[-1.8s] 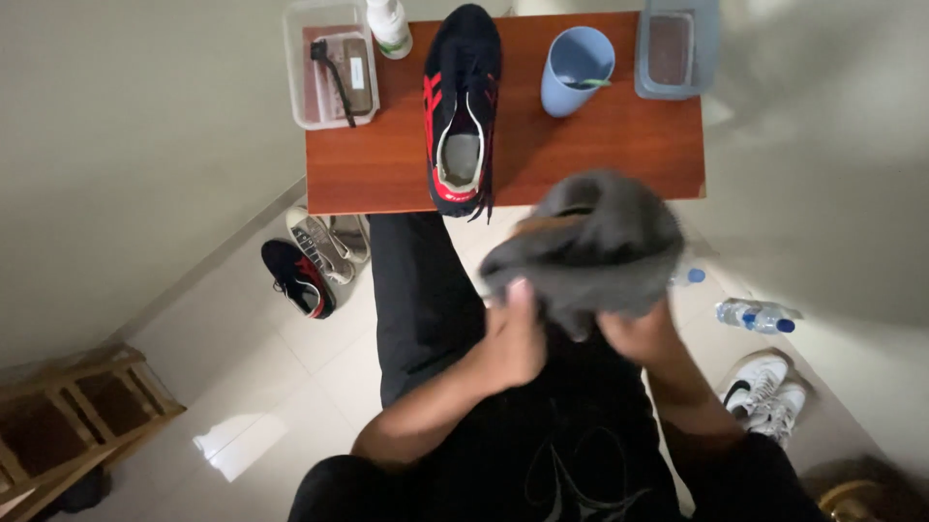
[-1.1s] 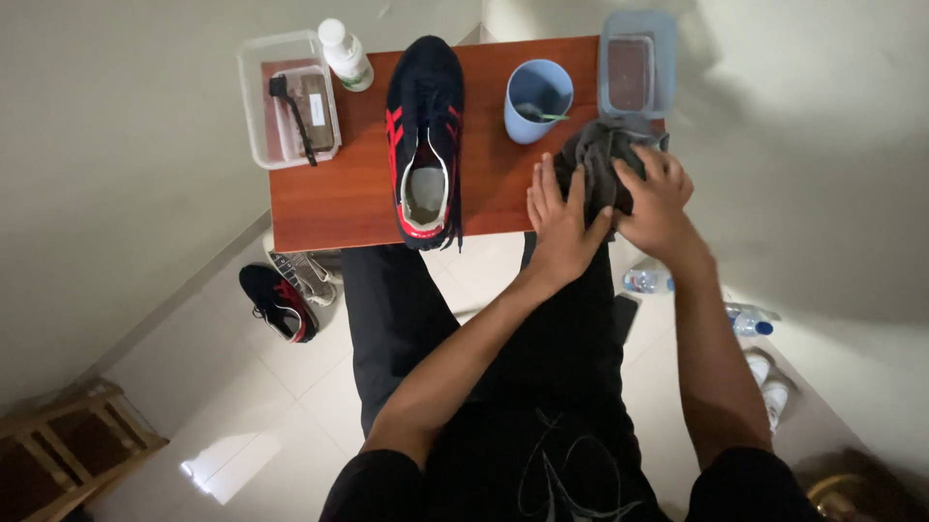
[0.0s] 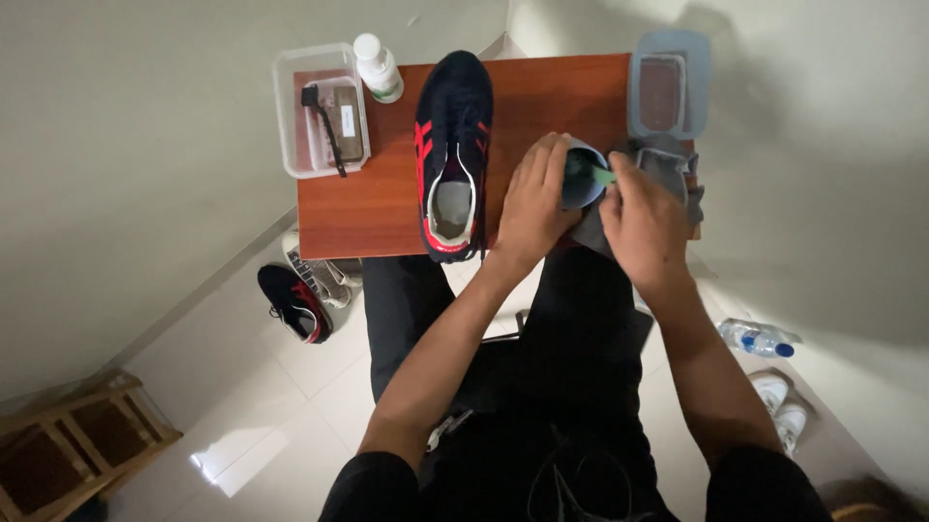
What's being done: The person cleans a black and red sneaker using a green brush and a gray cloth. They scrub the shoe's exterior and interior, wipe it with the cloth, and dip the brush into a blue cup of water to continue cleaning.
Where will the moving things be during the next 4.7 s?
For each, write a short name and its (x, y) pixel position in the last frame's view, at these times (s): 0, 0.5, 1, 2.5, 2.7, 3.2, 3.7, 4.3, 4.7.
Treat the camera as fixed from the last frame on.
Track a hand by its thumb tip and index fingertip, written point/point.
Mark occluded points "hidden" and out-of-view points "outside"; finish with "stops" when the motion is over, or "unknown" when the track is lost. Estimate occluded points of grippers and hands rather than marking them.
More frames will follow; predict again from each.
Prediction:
blue plastic cup: (579, 175) (584, 177) (559, 145) (547, 145) stops
green brush with white bristles: (599, 174) (595, 178) (602, 149) (555, 143) (556, 147) (562, 138) (582, 124) (575, 125) (596, 115)
left hand: (575, 209)/(566, 136) (585, 208)/(573, 145) (586, 164)/(552, 106) (428, 163)/(431, 138) (425, 149)/(440, 146) (437, 150)/(436, 132) (433, 153)/(437, 151) (429, 159)/(440, 148) (448, 152)/(444, 161)
right hand: (610, 186)/(611, 156) (614, 190)/(604, 199) (635, 152)/(627, 170) (593, 138)/(592, 146) (572, 143)/(577, 149) (562, 129)/(569, 137) (581, 115)/(583, 125) (587, 121)/(608, 137) (629, 95)/(626, 111)

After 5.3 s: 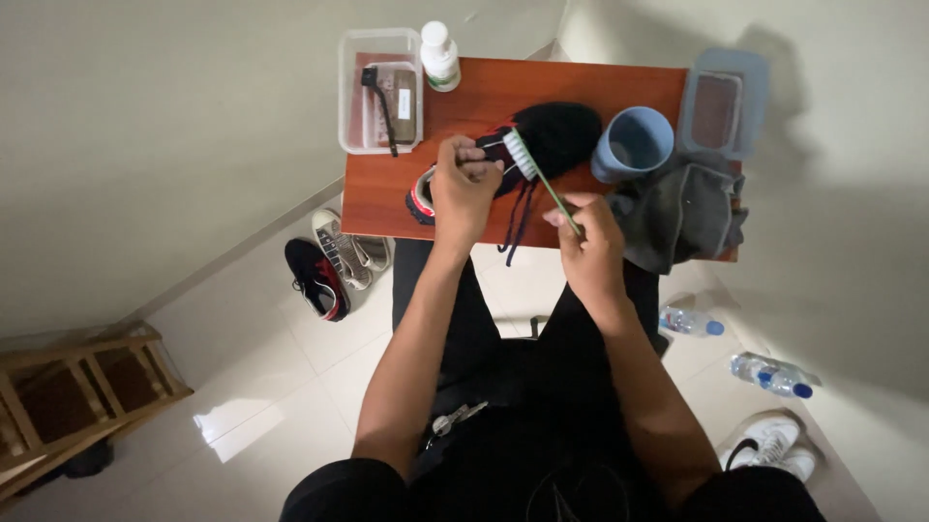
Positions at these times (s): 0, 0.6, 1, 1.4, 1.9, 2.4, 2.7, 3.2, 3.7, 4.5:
blue plastic cup: (633, 144) (633, 144) (633, 144) (645, 127) (661, 98) (665, 95) (657, 98) stops
green brush with white bristles: (537, 174) (532, 153) (583, 160) (628, 137) (641, 102) (646, 101) (569, 141) (562, 125) (567, 121) (588, 112)
black and red sneaker: (505, 161) (499, 163) (496, 166) (505, 193) (557, 183) (551, 167) (543, 174) (545, 170) (545, 172) (524, 170)
left hand: (498, 164)/(471, 147) (496, 162)/(489, 150) (487, 161)/(487, 147) (493, 182)/(495, 178) (561, 179)/(571, 168) (535, 168)/(550, 155) (536, 168)/(541, 152) (536, 166)/(536, 134) (544, 165)/(539, 165) (528, 182)/(526, 172)
right hand: (560, 205)/(565, 219) (535, 177)/(538, 160) (570, 176)/(587, 166) (631, 158)/(639, 155) (644, 129)/(652, 131) (640, 131)/(651, 109) (565, 163)/(565, 124) (552, 157)/(556, 145) (559, 149)/(566, 144) (557, 144)/(568, 139)

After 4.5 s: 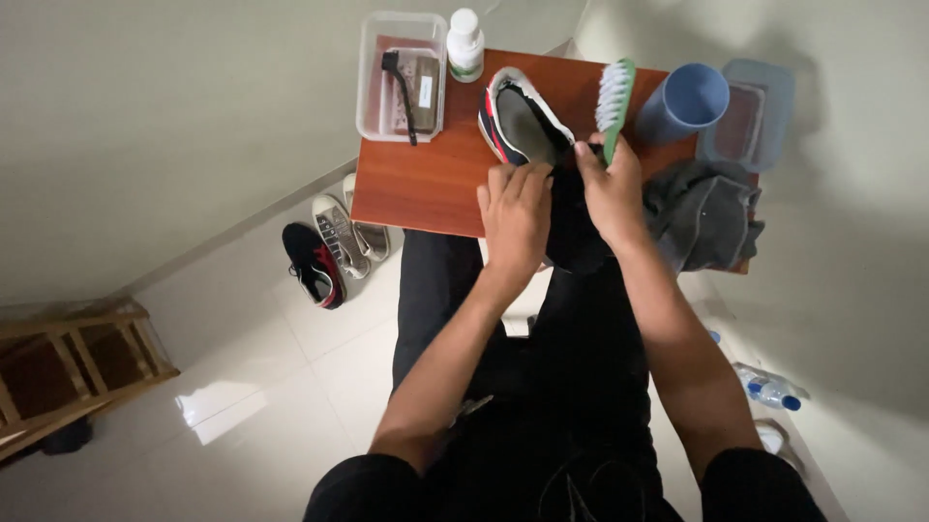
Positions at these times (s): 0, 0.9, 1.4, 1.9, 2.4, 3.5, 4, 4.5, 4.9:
green brush with white bristles: (614, 113) (601, 172) (561, 188) (569, 205) (575, 208) (587, 214) (582, 218) (581, 213) (560, 170)
left hand: (551, 180)/(550, 170) (520, 176)/(517, 170) (511, 181)/(519, 175) (509, 180)/(520, 175) (513, 183)/(522, 183) (518, 187)/(525, 193) (526, 180)/(531, 185) (535, 180)/(537, 181) (534, 191)/(545, 192)
right hand: (580, 144)/(590, 139) (595, 179)/(633, 192) (580, 175)/(598, 211) (582, 196)/(597, 228) (592, 200)/(601, 235) (598, 217)/(608, 248) (592, 219)/(611, 249) (588, 216)/(603, 246) (572, 183)/(581, 217)

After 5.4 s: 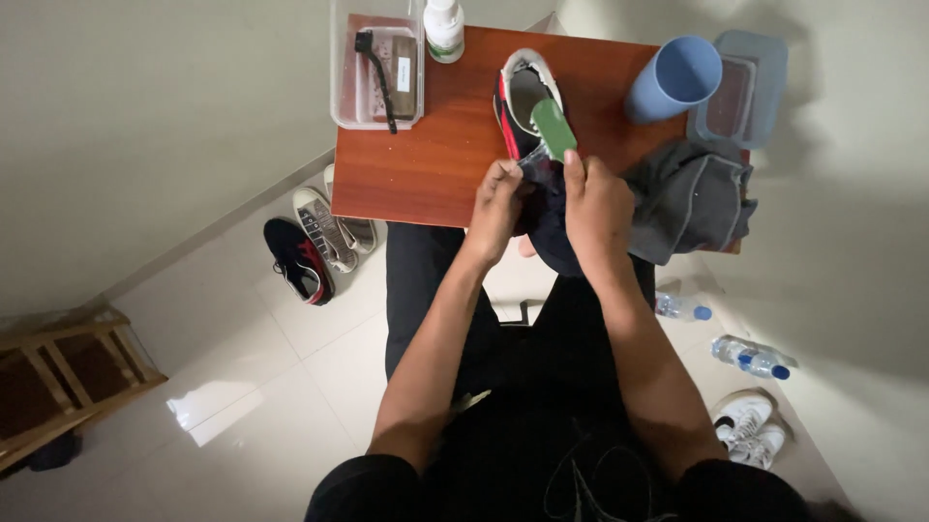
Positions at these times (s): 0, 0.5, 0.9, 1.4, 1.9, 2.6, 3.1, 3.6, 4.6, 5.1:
green brush with white bristles: (560, 142) (589, 134) (598, 146) (554, 144) (570, 151) (581, 172) (616, 252) (678, 206) (638, 201) (670, 179)
black and red sneaker: (541, 160) (549, 164) (550, 165) (548, 161) (558, 167) (555, 167) (558, 171) (561, 160) (550, 163) (554, 162)
left hand: (519, 168)/(525, 174) (569, 156)/(563, 155) (531, 163)/(534, 172) (535, 162)/(533, 174) (544, 169)/(538, 177) (538, 175)/(526, 176) (575, 164)/(569, 163) (584, 198)/(577, 199) (536, 186)/(505, 149) (542, 182)/(520, 137)
right hand: (571, 154)/(580, 183) (574, 159)/(583, 161) (599, 164)/(606, 162) (560, 166)/(576, 183) (574, 170)/(590, 191) (588, 186)/(596, 201) (575, 268)/(588, 281) (625, 221)/(627, 233) (610, 223)/(622, 242) (666, 199)/(667, 214)

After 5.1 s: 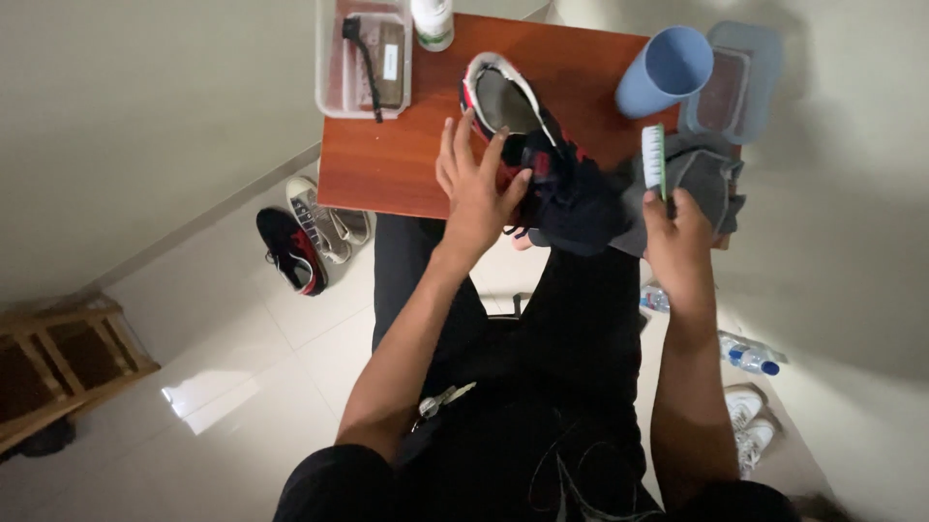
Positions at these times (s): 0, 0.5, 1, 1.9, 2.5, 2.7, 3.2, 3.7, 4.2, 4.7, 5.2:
blue plastic cup: (665, 71) (665, 71) (678, 86) (683, 77) (641, 73) stops
green brush with white bristles: (658, 173) (736, 111) (724, 100) (681, 97) (712, 79) (701, 90) (594, 145) (567, 170) (560, 170) (567, 183) (557, 176)
black and red sneaker: (541, 154) (551, 156) (551, 156) (551, 156) (551, 156) (551, 156) (541, 147) (522, 149) (543, 159) (559, 165) (545, 151)
left hand: (529, 173)/(507, 128) (620, 141)/(608, 49) (673, 129)/(693, 31) (671, 121)/(701, 24) (642, 106)/(620, 23) (587, 127)/(531, 133) (528, 163)/(528, 168) (524, 171)/(515, 176) (518, 172)/(523, 176) (527, 172)/(531, 177) (514, 161)/(520, 164)
right hand: (653, 192)/(654, 208) (758, 149)/(750, 131) (760, 125)/(745, 106) (702, 113)/(700, 129) (737, 111)/(721, 104) (724, 125)/(708, 114) (597, 193)/(602, 170) (583, 215)/(579, 180) (586, 208)/(576, 180) (588, 220)/(583, 192) (574, 212)/(569, 186)

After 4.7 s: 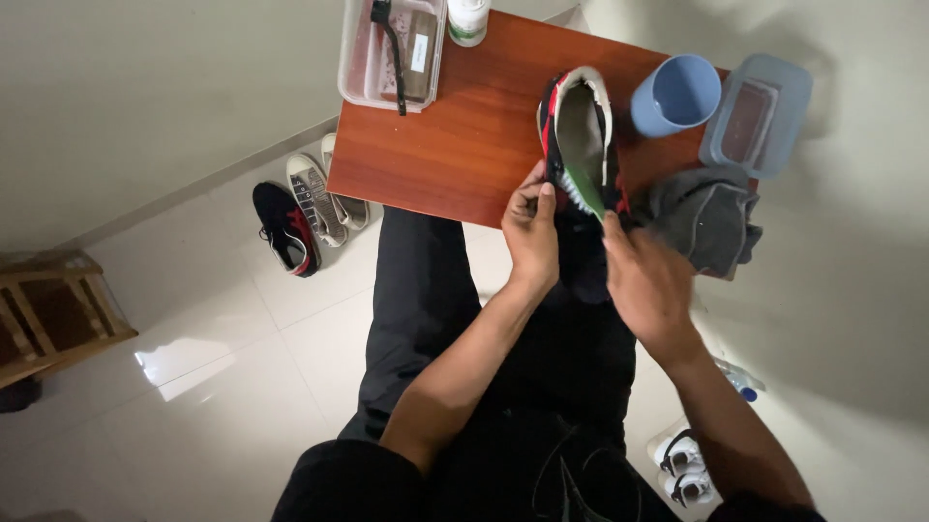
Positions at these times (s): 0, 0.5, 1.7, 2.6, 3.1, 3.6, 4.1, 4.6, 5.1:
green brush with white bristles: (589, 200) (581, 193) (568, 179) (559, 165) (564, 182) (570, 189) (578, 198) stops
black and red sneaker: (581, 180) (570, 164) stops
left hand: (548, 183)/(552, 189) (538, 171)/(543, 175) (531, 168)/(537, 173) (536, 167)/(540, 172) (534, 165)/(539, 170) stops
right hand: (607, 240)/(604, 211) (594, 231)/(592, 204) (590, 224)/(579, 194) (580, 213)/(571, 182) (590, 226)/(580, 198) (596, 233)/(589, 200) (606, 245)/(596, 210) (607, 254)/(598, 217) (600, 254)/(594, 214)

